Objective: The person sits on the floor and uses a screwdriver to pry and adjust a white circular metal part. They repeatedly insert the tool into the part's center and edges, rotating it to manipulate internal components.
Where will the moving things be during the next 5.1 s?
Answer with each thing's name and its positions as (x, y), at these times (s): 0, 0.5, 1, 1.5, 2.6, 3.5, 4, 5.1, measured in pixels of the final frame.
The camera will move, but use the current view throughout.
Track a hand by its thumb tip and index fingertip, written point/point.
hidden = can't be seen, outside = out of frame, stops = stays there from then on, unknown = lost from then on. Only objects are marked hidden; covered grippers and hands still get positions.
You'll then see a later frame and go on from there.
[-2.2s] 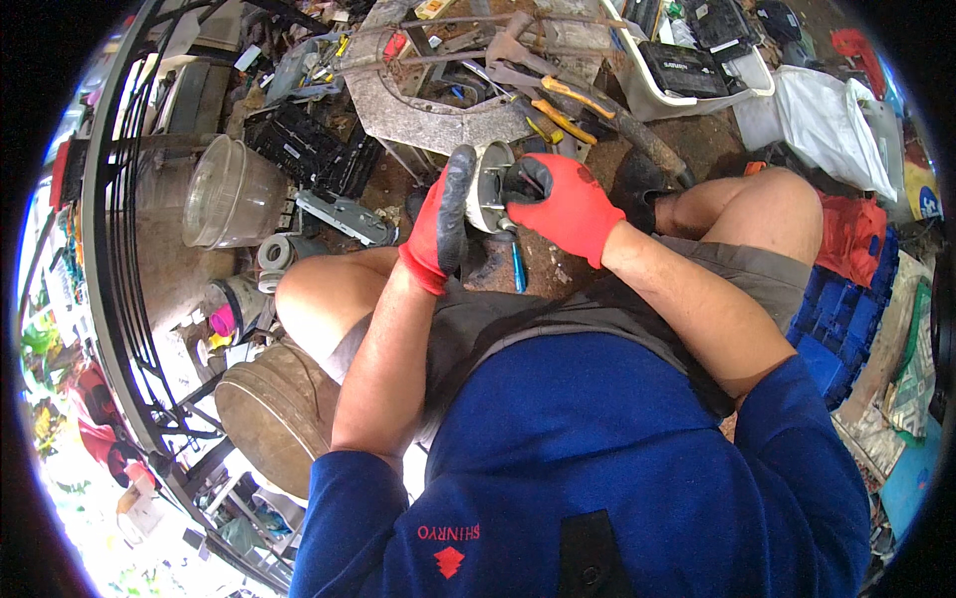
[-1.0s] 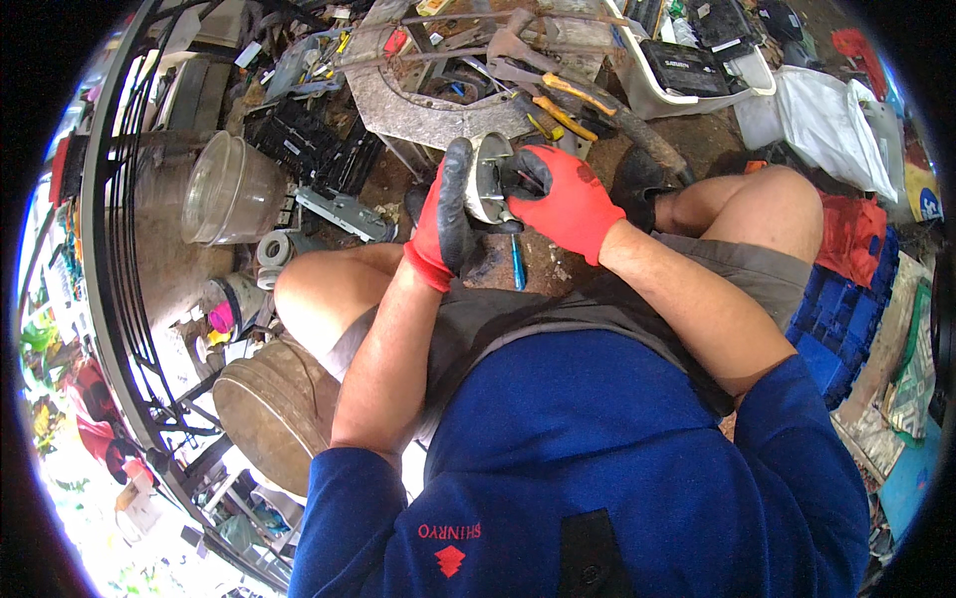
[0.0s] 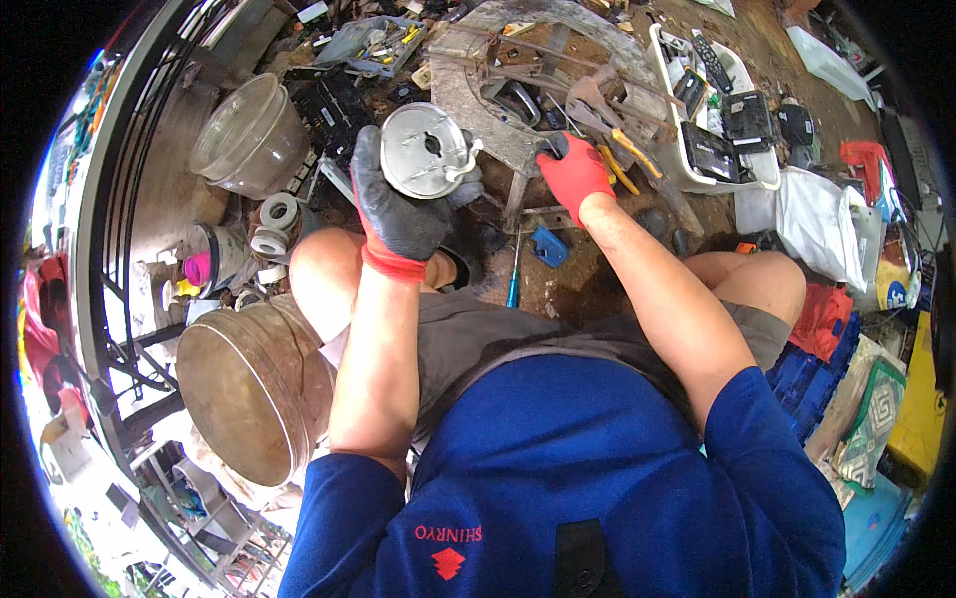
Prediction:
white round metal housing: (420, 155) (453, 168) (462, 169) (492, 182) (498, 185) (500, 195) (498, 201) (510, 210)
round metal cover plate with center hole: (427, 148) (464, 160) (474, 162) (502, 178) (509, 181) (512, 193) (508, 198) (524, 212)
yellow and black screwdriver: hidden (611, 291) (607, 240) (597, 250) (601, 248) (600, 241) (588, 245) (606, 251)
left hand: (352, 138)/(421, 112) (400, 144)/(470, 119) (397, 135)/(480, 118) (437, 137)/(514, 131) (435, 136)/(520, 129) (465, 153)/(519, 149) (479, 157)/(519, 155) (519, 196)/(535, 187)
right hand: (537, 155)/(543, 144) (594, 219)/(580, 222) (608, 265)/(595, 219) (600, 275)/(599, 231) (602, 271)/(600, 232) (602, 279)/(599, 245) (593, 291)/(586, 256) (604, 264)/(611, 235)

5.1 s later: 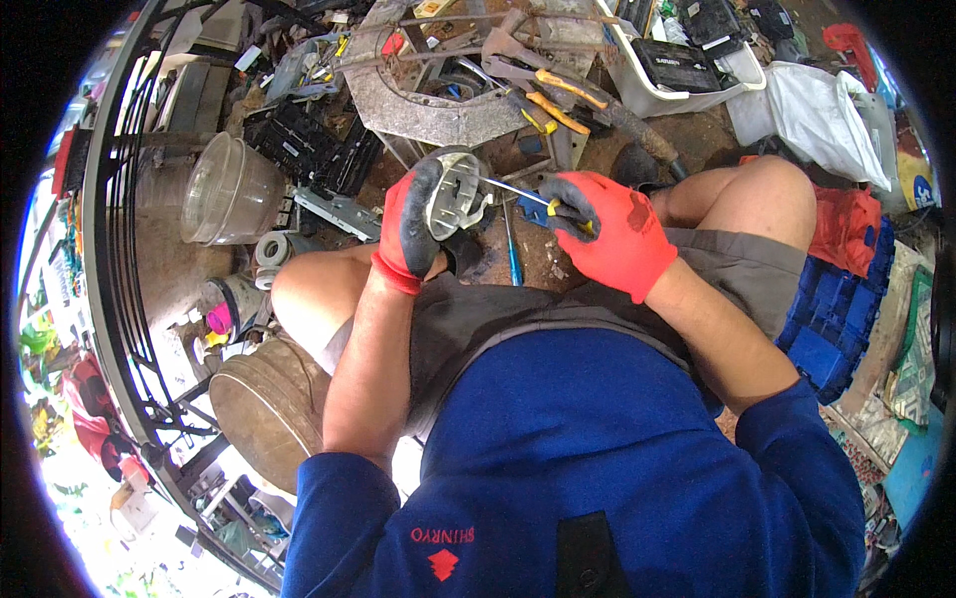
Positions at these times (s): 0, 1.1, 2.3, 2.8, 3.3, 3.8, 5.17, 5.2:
white round metal housing: (444, 196) (462, 197) (469, 203) (480, 201) (485, 204) (486, 203) (482, 177) (486, 182)
round metal cover plate with center hole: (459, 193) (475, 196) (481, 205) (491, 204) (496, 207) (498, 206) (497, 194) (497, 194)
yellow and black screwdriver: (556, 208) (543, 206) (524, 207) (527, 202) (526, 201) (525, 200) (553, 256) (544, 258)
left hand: (445, 180)/(466, 163) (460, 177)/(478, 163) (487, 245)/(484, 176) (498, 242)/(499, 176) (495, 219)/(501, 178) (498, 220)/(503, 177) (495, 192)/(488, 145) (495, 191)/(490, 145)
right hand: (556, 223)/(557, 188) (543, 218)/(545, 214) (530, 213)/(541, 207) (530, 213)/(540, 204) (528, 211)/(536, 198) (522, 212)/(528, 196) (512, 182)/(510, 173) (510, 183)/(506, 174)

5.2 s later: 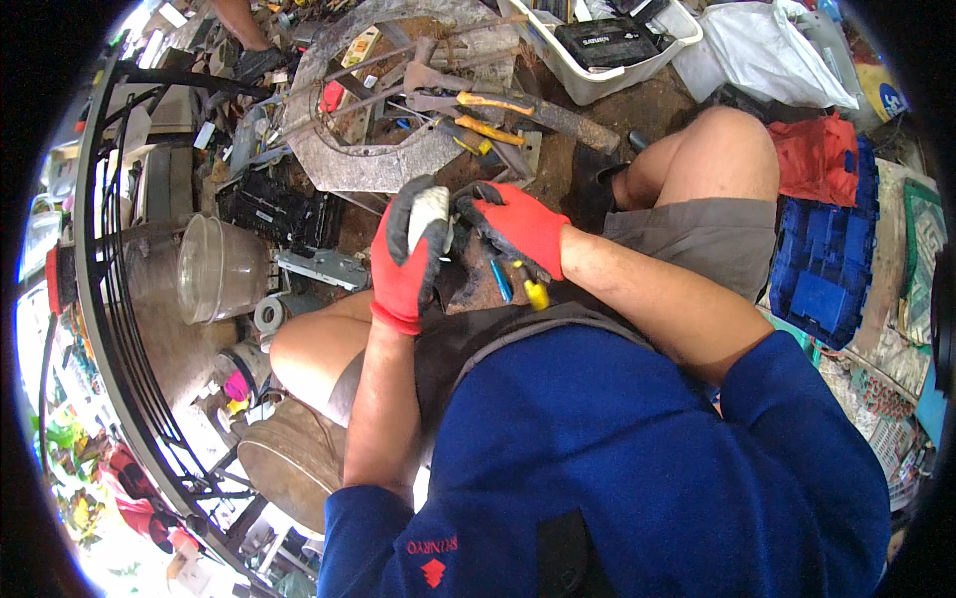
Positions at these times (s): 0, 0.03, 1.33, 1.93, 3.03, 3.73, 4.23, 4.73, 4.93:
white round metal housing: (427, 218) (432, 222) (441, 226) (461, 204) (473, 213) (459, 211) (423, 242) (417, 236) (414, 241)
round metal cover plate with center hole: (450, 227) (450, 227) (457, 223) hidden hidden hidden (438, 231) (424, 228) (422, 230)
yellow and black screwdriver: (521, 271) (512, 275) hidden (516, 256) (527, 257) (523, 251) hidden hidden hidden
left hand: (442, 230)/(427, 184) (441, 229)/(428, 184) (415, 218)/(442, 190) (477, 226)/(443, 183) (498, 237)/(453, 176) (469, 222)/(457, 175) (383, 226)/(431, 165) (377, 216)/(417, 172) (369, 219)/(418, 171)
right hand: (463, 210)/(461, 201) (461, 212)/(457, 203) (466, 209)/(471, 194) (484, 185)/(477, 181) (490, 185)/(479, 184) (481, 200)/(470, 185) (459, 221)/(456, 201) (465, 270)/(442, 239) (459, 269)/(439, 236)

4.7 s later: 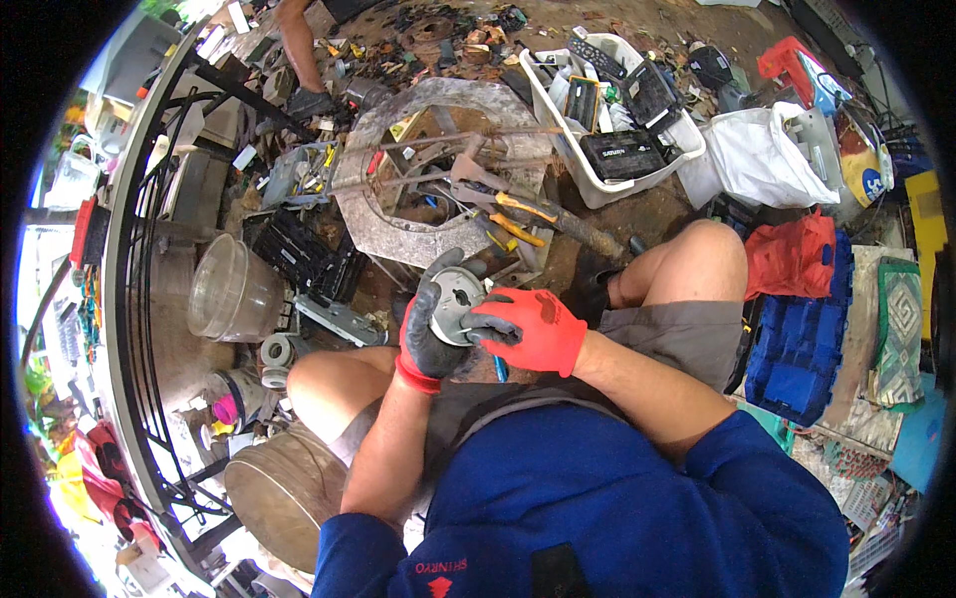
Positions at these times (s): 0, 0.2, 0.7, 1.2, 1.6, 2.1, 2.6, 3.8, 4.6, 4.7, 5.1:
white round metal housing: (451, 309) (450, 313) (447, 308) (461, 304) (468, 316) (447, 308) (371, 323) (387, 346) (390, 343) (398, 337) (431, 314)
round metal cover plate with center hole: (459, 303) (458, 306) (455, 301) (470, 299) (481, 310) (454, 295) (376, 316) (395, 341) (402, 340) (417, 336) (451, 313)
yellow and black screwdriver: hidden hidden hidden hidden hidden hidden (523, 366) (520, 340) (526, 338) (530, 334) (538, 290)
left hand: (423, 286)/(457, 254) (418, 287)/(461, 253) (426, 297)/(457, 246) (466, 325)/(477, 266) (477, 346)/(491, 285) (441, 306)/(460, 272) (334, 357)/(362, 247) (375, 393)/(396, 260) (394, 389)/(405, 262) (418, 386)/(418, 264) (453, 349)/(439, 263)
right hand: (486, 345)/(472, 315) (483, 343)/(474, 313) (492, 334)/(483, 308) (499, 349)/(487, 320) (509, 356)/(495, 334) (501, 310)/(495, 301) (519, 371)/(507, 357) (539, 368)/(517, 320) (544, 358)/(519, 314) (548, 352)/(523, 309) (547, 300)/(527, 267)

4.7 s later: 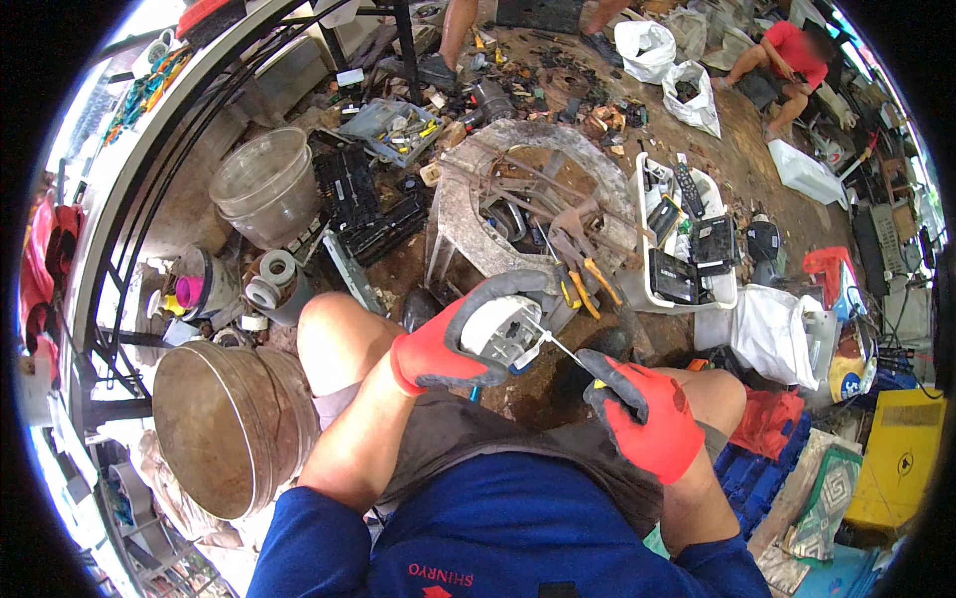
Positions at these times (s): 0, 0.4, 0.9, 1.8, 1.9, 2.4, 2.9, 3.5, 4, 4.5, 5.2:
white round metal housing: (491, 327) (504, 323) (504, 308) (513, 308) stops
round metal cover plate with center hole: (511, 336) (522, 332) (518, 317) (523, 319) (525, 318) (523, 320) (526, 322) (527, 327) (525, 330) (524, 328) (517, 312)
yellow and black screwdriver: (597, 381) (595, 350) (552, 320) (583, 323) (585, 322) (585, 321) (580, 327) (585, 327) (589, 327) (585, 333) (579, 350)
left hand: (499, 380)/(535, 277) (509, 363)/(531, 285) (511, 345)/(522, 274) (520, 342)/(527, 277) (521, 342)/(529, 277) (521, 338)/(529, 277) (524, 340)/(527, 277) (527, 343)/(532, 283) (530, 338)/(532, 283) (533, 335)/(535, 282) (516, 305)/(528, 272)
right hand: (604, 402)/(602, 359) (598, 362)/(596, 328) (560, 329)/(563, 317) (559, 322)/(558, 307) (559, 321)/(558, 307) (556, 322)/(555, 308) (548, 330)/(552, 315) (550, 333)/(551, 314) (547, 325)/(548, 306) (544, 330)/(547, 303) (547, 320)/(555, 296)

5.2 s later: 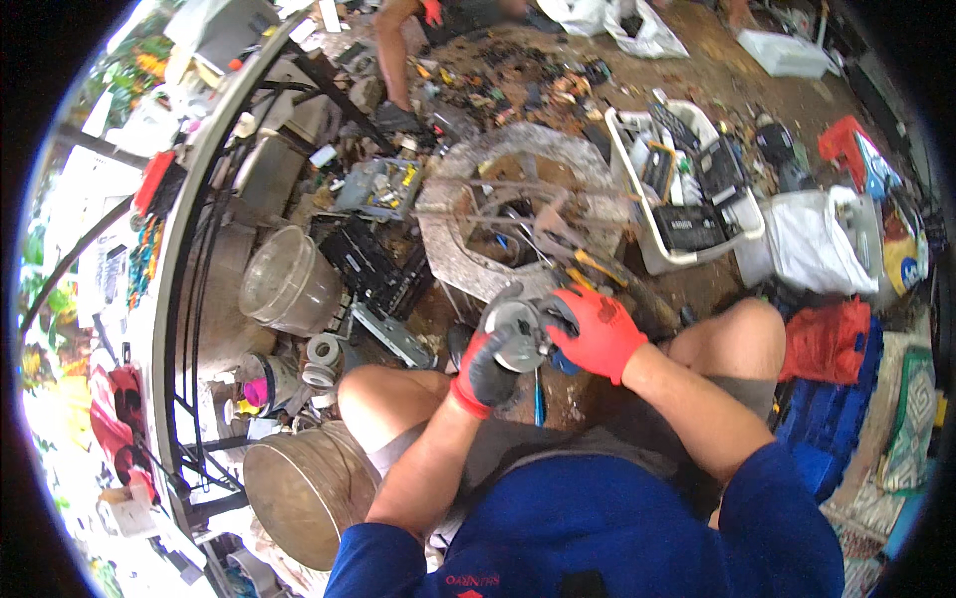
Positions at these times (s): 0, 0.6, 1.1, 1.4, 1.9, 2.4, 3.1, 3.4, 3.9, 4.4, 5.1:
white round metal housing: (511, 336) (530, 326) (537, 324) (545, 322) (539, 315) (536, 321) (528, 321) (526, 324) (490, 309) (469, 266) (456, 272)
round metal cover plate with center hole: (518, 333) hidden hidden hidden hidden hidden (553, 321) (571, 307) (616, 290) (604, 297) (556, 330)
yellow and black screwdriver: (597, 346) (596, 362) (590, 364) (596, 361) (587, 353) (588, 354) (578, 355) (577, 348) (605, 336) (607, 341) (580, 368)
left hand: (505, 332)/(519, 290) (562, 345)/(531, 286) (568, 346)/(544, 286) (576, 351)/(549, 286) (564, 339)/(542, 280) (562, 348)/(537, 279) (538, 321)/(539, 273) (501, 304)/(530, 273) (455, 292)/(479, 265) (446, 271)/(436, 256) (560, 364)/(540, 298)
right hand: (552, 329)/(554, 303) (552, 314)/(548, 308) (557, 305)/(551, 299) (563, 303)/(553, 299) (554, 303)/(543, 291) (555, 305)/(544, 293) (565, 298)/(556, 293) (589, 280)/(578, 272) (635, 264)/(625, 253) (622, 273)/(610, 264) (566, 315)/(558, 301)

